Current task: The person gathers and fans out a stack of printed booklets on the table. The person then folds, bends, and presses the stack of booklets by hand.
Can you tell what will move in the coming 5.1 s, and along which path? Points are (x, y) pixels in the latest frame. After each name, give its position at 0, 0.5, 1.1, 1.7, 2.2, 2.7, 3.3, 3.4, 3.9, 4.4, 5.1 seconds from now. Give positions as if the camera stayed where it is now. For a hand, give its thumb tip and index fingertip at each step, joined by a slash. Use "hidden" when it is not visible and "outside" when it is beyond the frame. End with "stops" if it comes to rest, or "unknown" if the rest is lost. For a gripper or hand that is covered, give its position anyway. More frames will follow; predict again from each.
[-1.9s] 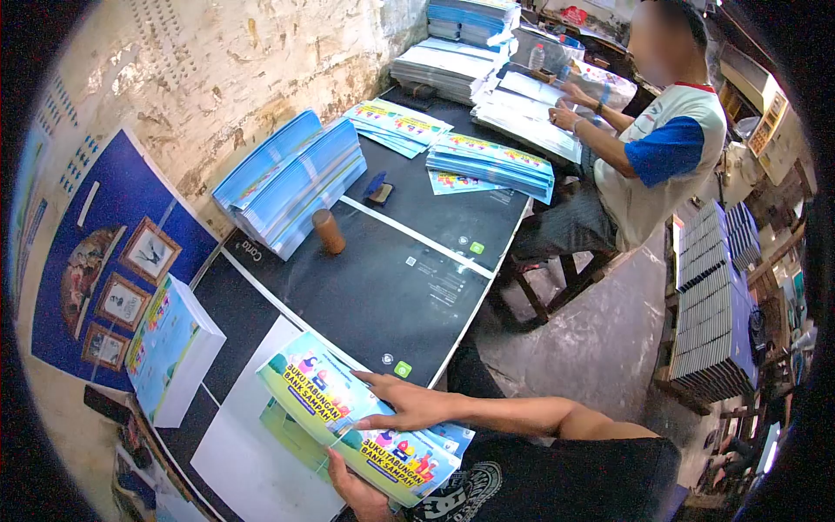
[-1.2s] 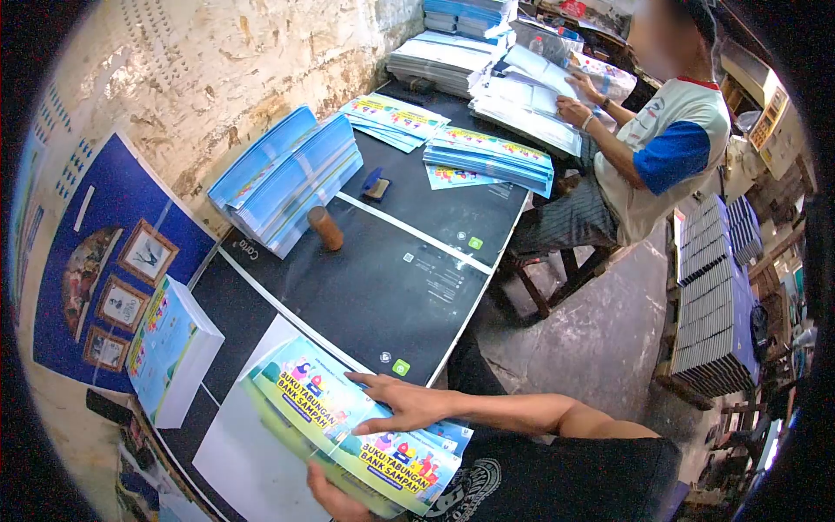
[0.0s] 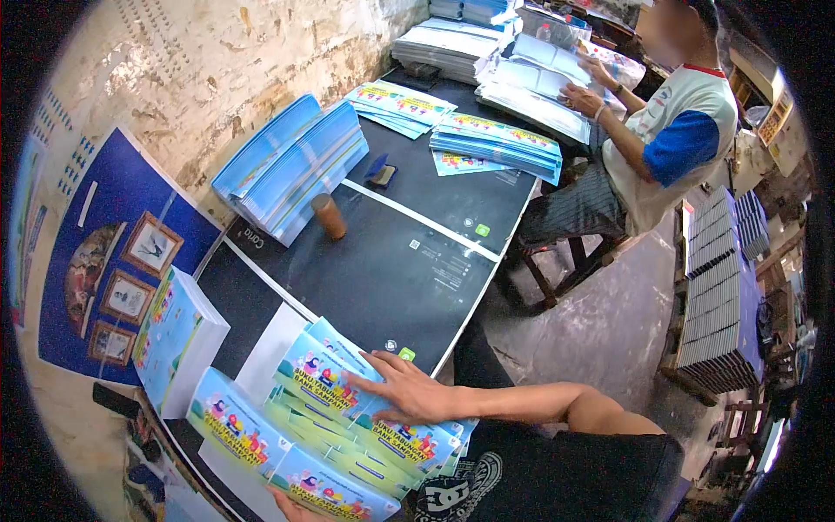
left hand: (297, 490)/(285, 476) (322, 446)/(339, 423) (320, 448)/(333, 428) (270, 489)/(278, 465) (323, 438)/(341, 419) (285, 472)/(298, 450) (322, 437)/(341, 420) (321, 439)/(341, 424) (276, 471)/(287, 448) (321, 432)/(337, 412) (288, 474)/(299, 457)
right hand: (377, 418)/(345, 376) (372, 440)/(359, 397) (374, 437)/(362, 396) (372, 416)/(350, 367) (367, 422)/(355, 401) (366, 415)/(343, 381) (366, 417)/(357, 397) (366, 418)/(358, 400) (366, 412)/(345, 389) (368, 418)/(357, 398) (364, 411)/(345, 391)

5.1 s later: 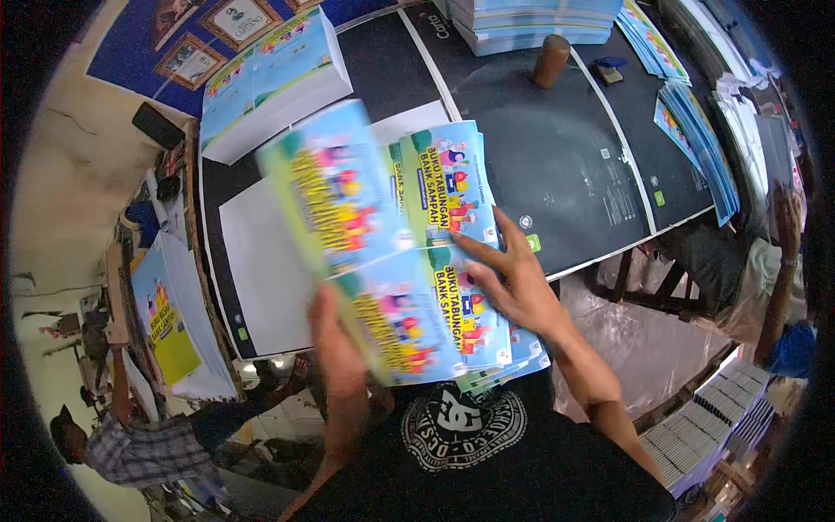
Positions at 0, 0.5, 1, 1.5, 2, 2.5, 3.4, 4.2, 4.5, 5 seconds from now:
left hand: (320, 287)/(345, 274) (394, 264)/(426, 251) (281, 296)/(312, 267) (392, 267)/(414, 261) (286, 301)/(300, 271) (395, 263)/(425, 252) (334, 276)/(364, 258) (393, 261)/(424, 248) (392, 263)/(421, 247) (261, 293)/(284, 266)
right hand: (468, 272)/(462, 237) (473, 281)/(474, 246) (476, 275)/(471, 232) (473, 281)/(477, 253) (473, 272)/(464, 233) (467, 277)/(464, 250) (474, 268)/(467, 241) (471, 280)/(471, 248) (472, 281)/(470, 247) (474, 274)/(478, 214)

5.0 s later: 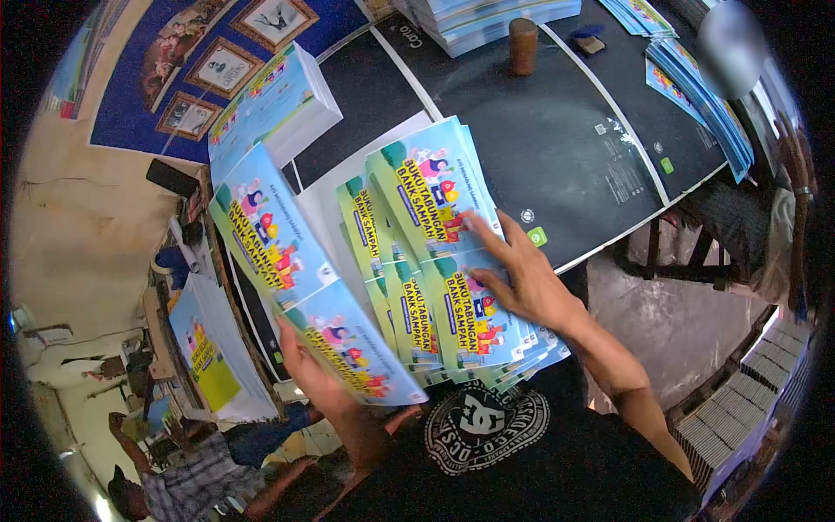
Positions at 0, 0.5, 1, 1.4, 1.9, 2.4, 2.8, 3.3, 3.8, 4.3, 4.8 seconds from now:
stack of blue and green printed booklets: (446, 257) (445, 265) (449, 259) (446, 265) (452, 260) (447, 260) (449, 257) (455, 255) (436, 261) (412, 261) (396, 252)
left hand: (277, 320)/(295, 294) (391, 284)/(417, 268) (283, 319)/(305, 288) (400, 290)/(428, 271) (292, 321)/(316, 291) (400, 280)/(425, 266) (396, 277)/(423, 258) (344, 280)/(368, 259) (436, 283)/(408, 260) (407, 294)/(331, 267) (405, 298)/(356, 274)
right hand: (474, 277)/(467, 219) (472, 290)/(468, 257) (479, 274)/(462, 234) (478, 289)/(473, 260) (477, 281)/(470, 229) (473, 287)/(471, 259) (476, 285)/(472, 256) (480, 277)/(474, 238) (480, 277)/(474, 215) (458, 290)/(486, 210) (412, 296)/(420, 214)

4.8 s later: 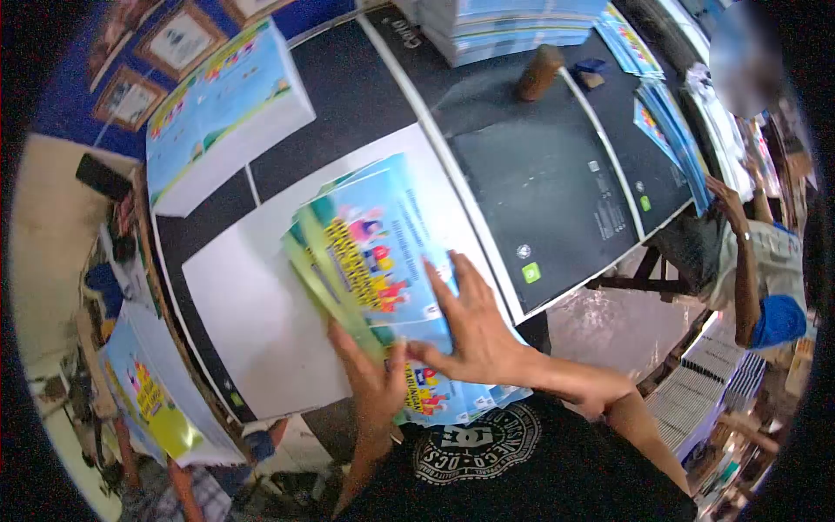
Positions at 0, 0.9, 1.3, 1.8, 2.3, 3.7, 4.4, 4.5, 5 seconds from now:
stack of blue and green printed booklets: (389, 294) (359, 318) (332, 295) (457, 229) (479, 224) (467, 209) (471, 284) (469, 273) (479, 265)
left hand: (398, 342)/(334, 315) (336, 337)/(296, 317) (337, 327)/(279, 316) (479, 334)/(444, 292) (465, 273)/(449, 160) (466, 276)/(424, 147) (479, 316)/(454, 241) (475, 308)/(459, 230) (447, 286)/(443, 236)
right hand: (415, 345)/(428, 255) (356, 364)/(362, 282) (373, 365)/(325, 257) (514, 255)/(427, 164) (501, 253)/(448, 155) (526, 211)/(549, 65) (471, 246)/(502, 215) (472, 233)/(504, 208) (476, 205)/(489, 198)

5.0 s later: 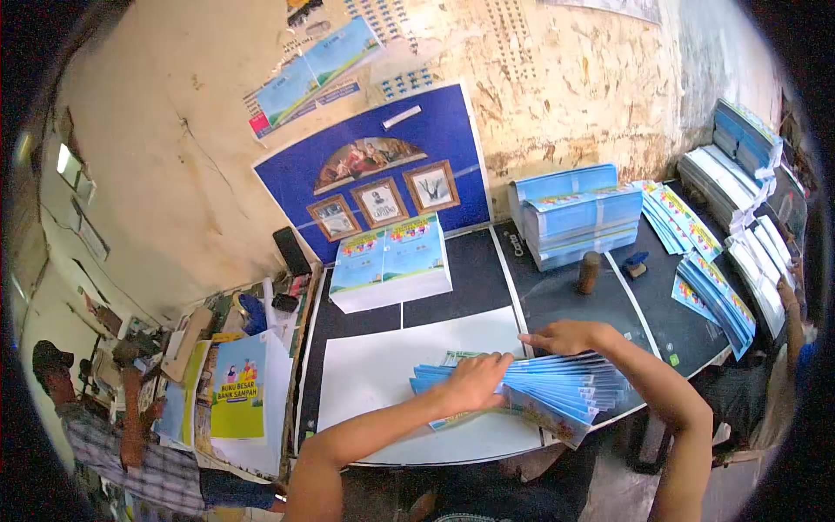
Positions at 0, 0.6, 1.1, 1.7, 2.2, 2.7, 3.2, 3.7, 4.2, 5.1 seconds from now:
stack of blue and green printed booklets: (522, 385) (523, 387) (524, 387) (523, 392) (533, 395) (534, 387) (533, 383) (528, 390) (523, 391) (533, 338)
left hand: (500, 397)/(505, 364) (496, 407)/(518, 348) (492, 412)/(508, 359) (493, 414)/(514, 364) (503, 402)/(516, 362) (494, 418)/(515, 376) (498, 411)/(508, 389) (480, 434)/(488, 426) (467, 439)/(475, 434) (473, 432)/(479, 428)
right hand: (520, 340)/(538, 349) (530, 359)/(523, 355) (537, 365)/(518, 348) (533, 372)/(539, 350) (529, 386)/(540, 364) (550, 371)/(543, 343) (543, 384)/(545, 325) (538, 414)/(534, 352) (528, 402)/(510, 371) (547, 358)/(540, 302)

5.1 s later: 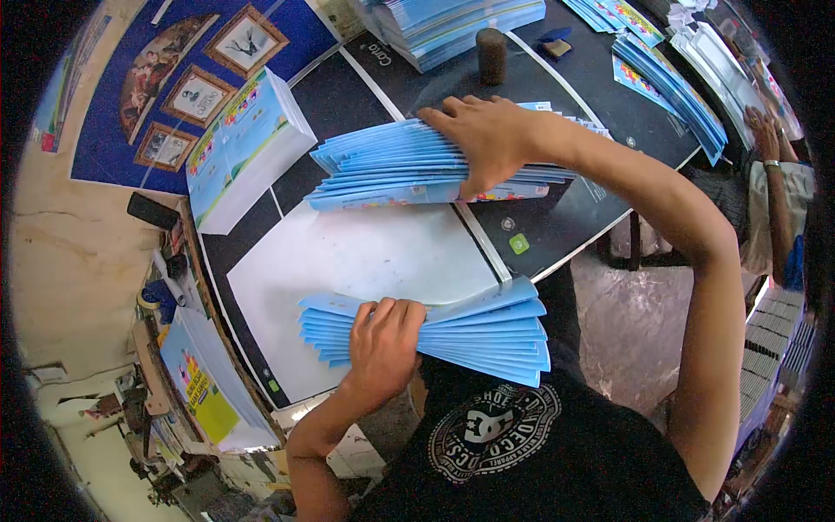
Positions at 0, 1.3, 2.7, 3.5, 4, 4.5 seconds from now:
stack of blue and green printed booklets: (437, 167) (433, 202) (451, 217) (453, 218) (458, 216) (467, 207)
left hand: (412, 325)/(416, 318) (426, 269)/(434, 229) (435, 262)/(427, 218) (442, 262)/(410, 139) (432, 250)/(416, 145) (432, 257)/(415, 152)
right hand: (470, 188)/(430, 112) (465, 170)/(415, 111) (458, 269)/(418, 155) (447, 265)/(418, 167) (464, 197)/(453, 113) (604, 123)/(552, 109)

